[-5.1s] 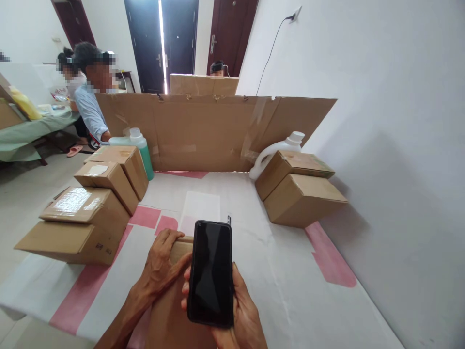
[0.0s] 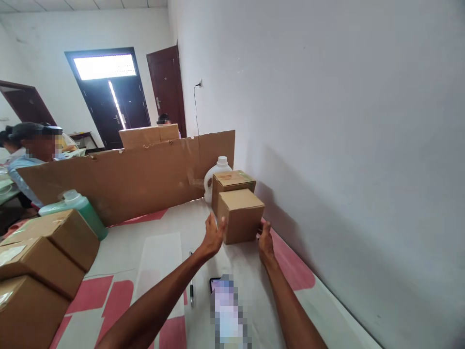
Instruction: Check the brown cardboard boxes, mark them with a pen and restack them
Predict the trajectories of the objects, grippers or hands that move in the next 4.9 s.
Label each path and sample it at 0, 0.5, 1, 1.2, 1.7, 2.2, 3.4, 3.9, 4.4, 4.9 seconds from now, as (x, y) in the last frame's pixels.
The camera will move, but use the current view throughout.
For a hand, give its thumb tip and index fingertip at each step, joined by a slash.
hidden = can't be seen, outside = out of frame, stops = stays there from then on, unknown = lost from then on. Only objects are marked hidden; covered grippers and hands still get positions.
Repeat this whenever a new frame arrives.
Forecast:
black and clear pen: (191, 289) (191, 289) (191, 289) (191, 289) (191, 289) (191, 289) (191, 289) (187, 267) (208, 250) (161, 261)
small taped cardboard box: (240, 215) (154, 241) (114, 273) (117, 280) (99, 292) (95, 299) (119, 302) (126, 301) (87, 302) (67, 308)
left hand: (223, 221)/(215, 212) (145, 262)/(150, 245) unknown

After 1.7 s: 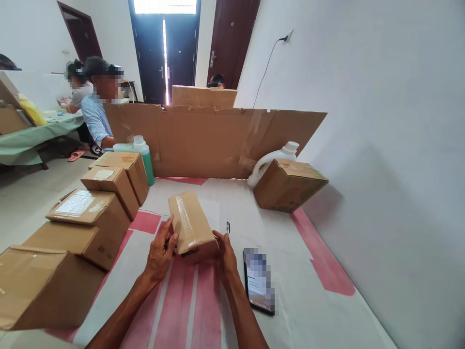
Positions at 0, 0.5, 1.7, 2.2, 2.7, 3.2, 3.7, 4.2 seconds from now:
black and clear pen: (228, 229) (228, 229) (228, 229) (234, 231) (284, 227) (246, 222) (253, 221) (230, 231)
small taped cardboard box: (193, 227) (201, 231) (198, 239) (203, 242) stops
left hand: (177, 231)/(173, 216) (200, 264)/(188, 215) (193, 217)/(189, 201) (197, 229)/(186, 205) (201, 235)/(190, 207) stops
right hand: (227, 232)/(212, 230) (220, 245)/(211, 240) (197, 221)/(217, 209) (231, 235)/(233, 236) (260, 222)/(257, 227) (218, 221)/(216, 222) (227, 217)/(226, 217) (230, 240)/(229, 244)

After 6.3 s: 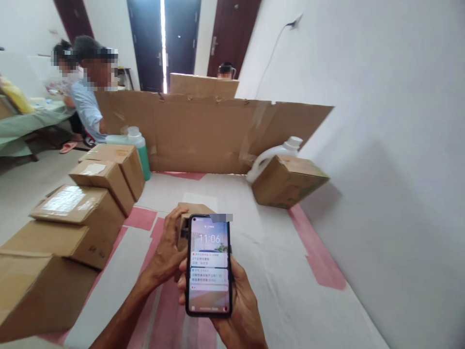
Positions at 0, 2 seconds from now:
left hand: (197, 238)/(186, 210) (155, 231)/(163, 212)
right hand: (232, 250)/(193, 254) (221, 223)/(214, 209)

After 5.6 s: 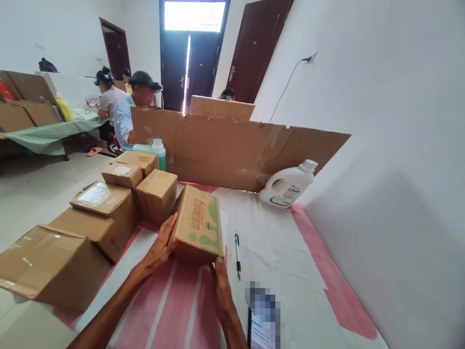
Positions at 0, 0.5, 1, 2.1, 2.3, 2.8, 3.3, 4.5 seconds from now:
black smartphone: (264, 320) (264, 320) (264, 320) (277, 311) (262, 314) (267, 325) hidden (258, 299)
black and clear pen: (238, 256) (238, 256) (238, 256) (238, 256) (238, 256) (238, 256) (238, 256) (327, 273)
cardboard box with green print: (198, 226) (194, 236) (198, 221) (261, 284) (269, 281) (241, 261) (248, 260) (218, 253)
left hand: (175, 238)/(177, 214) (158, 239)/(167, 213) (178, 210)/(175, 195) (211, 239)/(202, 217) (218, 250)/(204, 218) (211, 261)/(205, 228) (207, 254)/(199, 226) (209, 260)/(204, 227)

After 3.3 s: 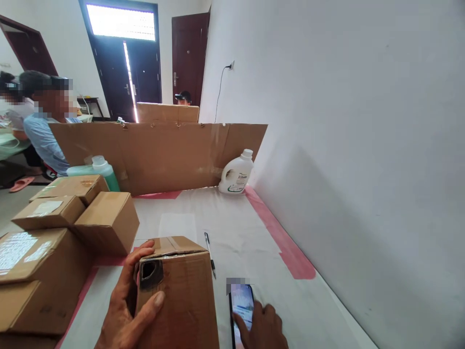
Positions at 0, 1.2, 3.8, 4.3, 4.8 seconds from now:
black smartphone: hidden (212, 317) hidden hidden (225, 297)
black and clear pen: (210, 254) (272, 262) (222, 242) stops
cardboard box with green print: (178, 296) (152, 303) hidden hidden (150, 310)

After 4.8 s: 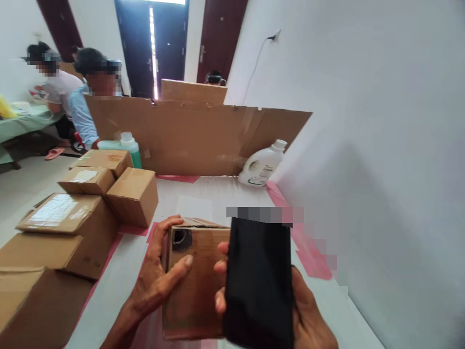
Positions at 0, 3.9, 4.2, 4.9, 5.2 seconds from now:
black smartphone: (259, 283) hidden hidden (248, 297) (248, 297)
small taped cardboard box: (134, 197) (134, 197) (139, 204) (184, 230) (170, 222)
cardboard box with green print: (196, 281) (271, 188) stops
left hand: (188, 255)/(179, 223) (139, 240)/(126, 230) (135, 229)/(130, 220) (157, 239)/(159, 230) (146, 238)/(145, 227)
right hand: (283, 264)/(232, 249) (164, 183)/(157, 182) unknown

